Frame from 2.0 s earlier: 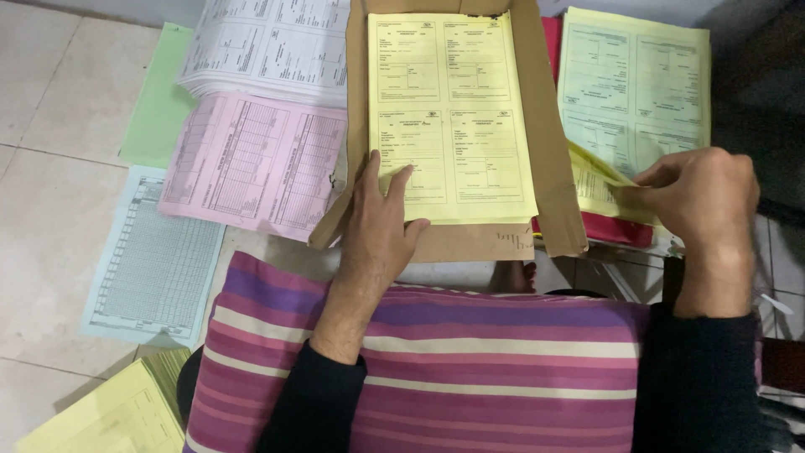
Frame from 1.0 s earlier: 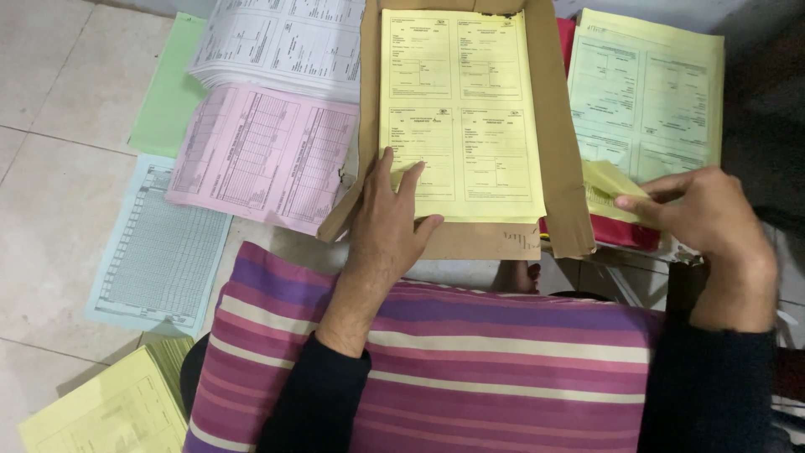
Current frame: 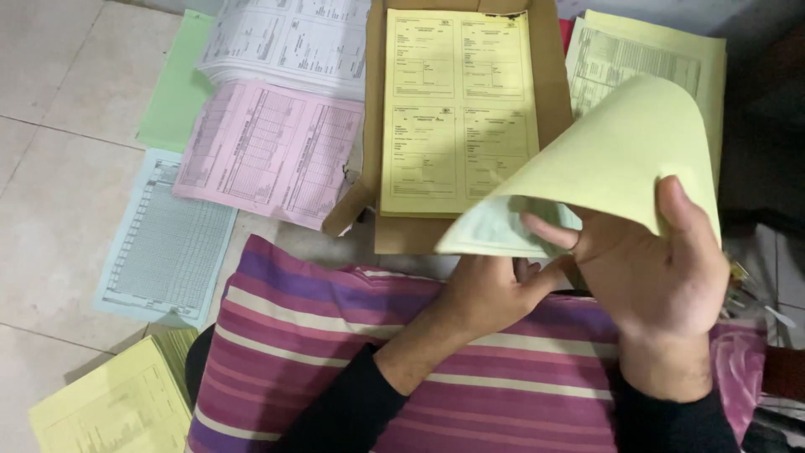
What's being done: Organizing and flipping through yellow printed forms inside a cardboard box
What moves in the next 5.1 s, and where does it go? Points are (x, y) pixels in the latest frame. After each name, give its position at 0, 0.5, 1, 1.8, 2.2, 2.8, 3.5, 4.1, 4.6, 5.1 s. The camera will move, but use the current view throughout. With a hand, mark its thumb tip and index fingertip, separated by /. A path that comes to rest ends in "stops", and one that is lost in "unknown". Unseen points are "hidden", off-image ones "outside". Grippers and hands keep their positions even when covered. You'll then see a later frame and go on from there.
greenish-yellow four-panel form: (604, 170) (475, 164) (460, 176) (450, 143) (453, 137) (461, 114) (454, 95) stops
pale yellow grid table form: (629, 69) (629, 69) (629, 69) (629, 69) (629, 69) (629, 69) (655, 138) (514, 193) (390, 164) (339, 103)
left hand: (570, 264)/(564, 233) (419, 162)/(390, 125) (471, 314)/(478, 211) (455, 265)/(441, 174) (416, 243)/(428, 178) (427, 220)/(417, 166) (444, 223)/(421, 179) (497, 244)/(462, 171) (342, 160)/(337, 131) (340, 171)/(297, 138)
right hand: (664, 185)/(623, 167) (528, 231)/(545, 152) (508, 245)/(504, 181) (513, 235)/(508, 180) (513, 239)/(508, 185) (614, 178)/(607, 138) (603, 186)/(594, 192) (523, 116)/(491, 141) (559, 141)/(573, 95) (437, 208)/(434, 133)

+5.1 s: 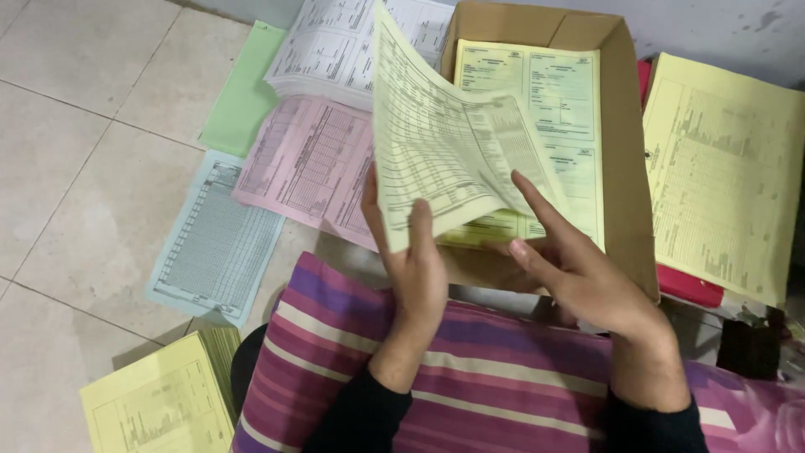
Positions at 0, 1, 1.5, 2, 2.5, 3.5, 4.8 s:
pale yellow grid table form: (447, 151) (551, 174) (521, 156) (524, 148) stops
yellow form with emblem: (722, 176) (722, 176) (722, 176) (722, 176) (722, 176) (719, 156) (523, 162)
left hand: (419, 204)/(379, 167) (506, 242)/(478, 202) (448, 256)/(454, 206) (464, 249)/(461, 219) (464, 247)/(454, 210) (466, 249)/(453, 213) (473, 256)/(453, 175)
right hand: (512, 249)/(512, 172) (622, 189)/(628, 162) (533, 270)/(533, 218) (536, 252)/(539, 210) (624, 221)/(648, 173) (719, 255)/(728, 198) (519, 269)/(506, 231)

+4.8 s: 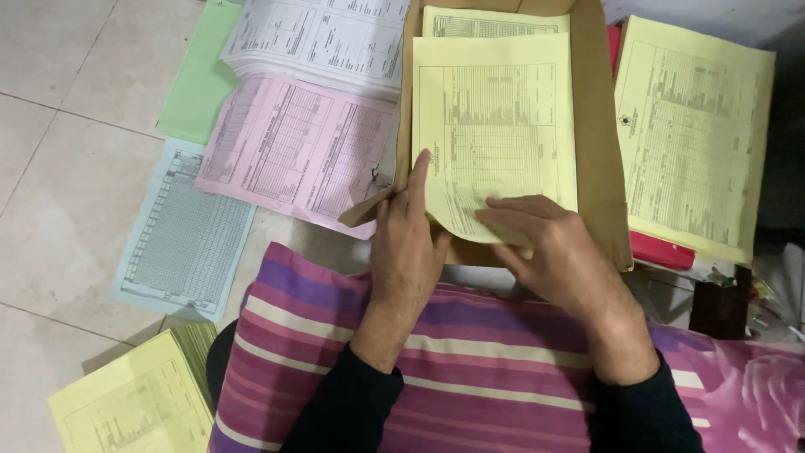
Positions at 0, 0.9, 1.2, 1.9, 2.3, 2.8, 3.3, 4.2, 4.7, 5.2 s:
yellow form with emblem: (493, 138) (495, 121) stops
yellow form with emblem: (691, 138) (691, 138) (691, 138) (691, 138) (691, 138) (691, 138) (691, 138) (689, 134) (664, 83) (515, 119)
left hand: (447, 238)/(420, 155) (445, 228)/(433, 197) (441, 226)/(430, 196) (442, 229)/(428, 196) (440, 228)/(427, 195) (440, 226)/(428, 196) (442, 226)/(426, 193) (440, 227)/(426, 196) (439, 224)/(423, 191) (438, 234)/(417, 180)
right hand: (492, 248)/(477, 210) (512, 234)/(511, 200) (515, 225)/(513, 187) (624, 218)/(649, 156) (622, 206)/(648, 154) (617, 212)/(636, 169) (626, 208)/(640, 166) (655, 217)/(660, 165) (659, 141)/(651, 103) (470, 206)/(442, 179)

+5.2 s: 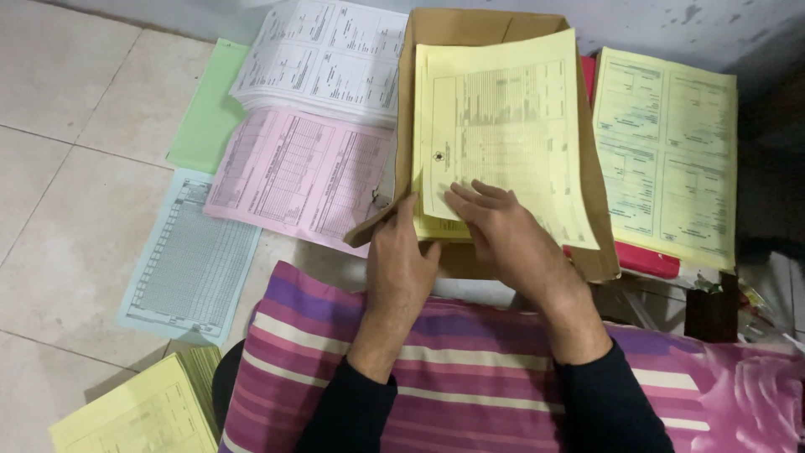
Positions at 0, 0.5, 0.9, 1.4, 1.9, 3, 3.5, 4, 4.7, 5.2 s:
yellow form with emblem: (503, 138) (497, 159) (496, 148) (503, 143) (517, 150) stops
left hand: (437, 248)/(415, 197) (440, 262)/(421, 201) (459, 131)/(428, 97) (480, 78)/(425, 59) (483, 150)/(455, 102) (464, 196)/(419, 164) (439, 193)/(415, 157) (467, 214)/(428, 143) (459, 202)/(407, 146) (450, 200)/(402, 146)
right hand: (466, 220)/(438, 195) (487, 269)/(482, 191) (489, 254)/(480, 190) (488, 252)/(485, 187) (509, 207)/(528, 145) (590, 148)/(596, 153) (583, 157)/(595, 156) (576, 166)/(590, 163) (565, 182)/(597, 136) (552, 181)/(583, 125)

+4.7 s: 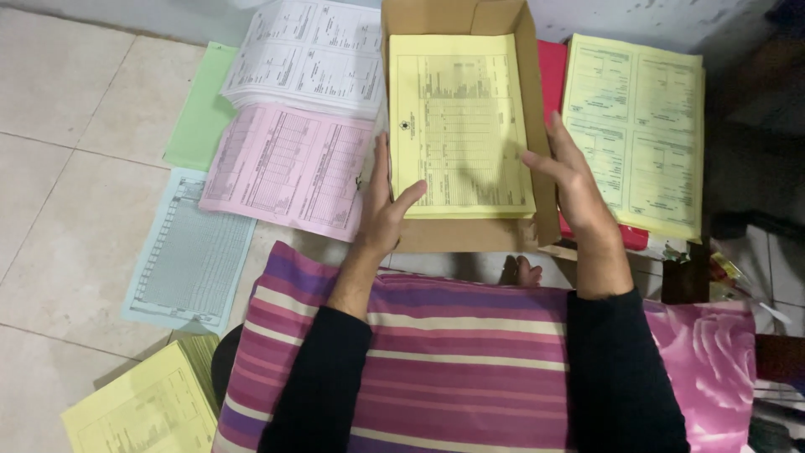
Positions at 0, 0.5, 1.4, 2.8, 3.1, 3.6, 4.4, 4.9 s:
greenish-yellow four-panel form: (634, 135) (634, 135) (634, 135) (548, 154) (511, 161) (451, 160) (445, 139) (449, 127)
left hand: (428, 182)/(381, 133) (421, 181)/(376, 133) (421, 185)/(378, 132) (517, 287)/(476, 164) (476, 202)/(462, 185) (431, 181)/(397, 144) (436, 244)/(419, 177) (418, 221)/(413, 182)
right hand: (522, 158)/(555, 116) (510, 158)/(541, 106) (560, 195)/(588, 150) (628, 97)/(580, 72) (637, 97)/(598, 98) (480, 204)/(486, 147) (480, 254)/(480, 180) (495, 215)/(488, 170)

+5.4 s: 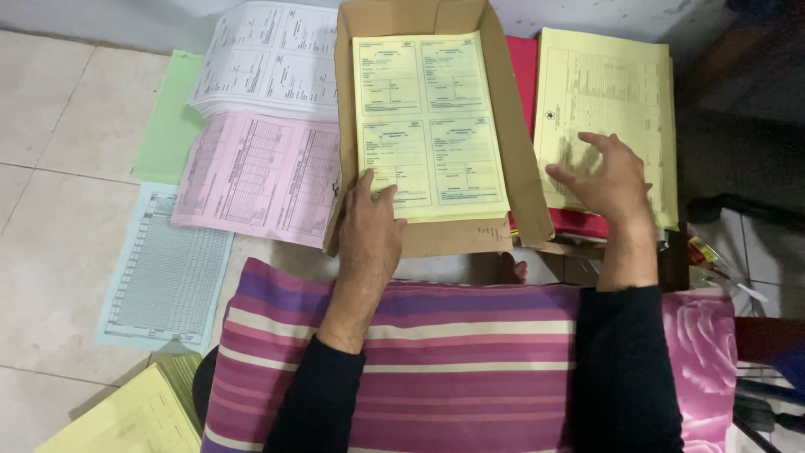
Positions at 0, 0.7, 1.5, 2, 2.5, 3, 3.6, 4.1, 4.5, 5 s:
yellow form with emblem: (604, 121) (603, 121) (464, 125) (433, 139) (427, 143) (425, 127) stops
yellow eight-panel form: hidden hidden (598, 124) (598, 124) (598, 124) (598, 124) (598, 124) (598, 124) (599, 124) (566, 150)
left hand: (402, 224)/(392, 191) (403, 223)/(390, 187) (413, 222)/(353, 143) (407, 240)/(373, 191) (419, 249)/(378, 187) (391, 226)/(373, 187) (403, 229)/(380, 195) stops
right hand: (554, 169)/(584, 137) (619, 179)/(619, 133) (433, 203)/(417, 200) (419, 217)/(408, 211) (454, 249)/(448, 183) (465, 221)/(457, 176) (541, 142)/(548, 117) (545, 199)/(570, 146) (574, 186)/(594, 134) (559, 142)/(612, 176)

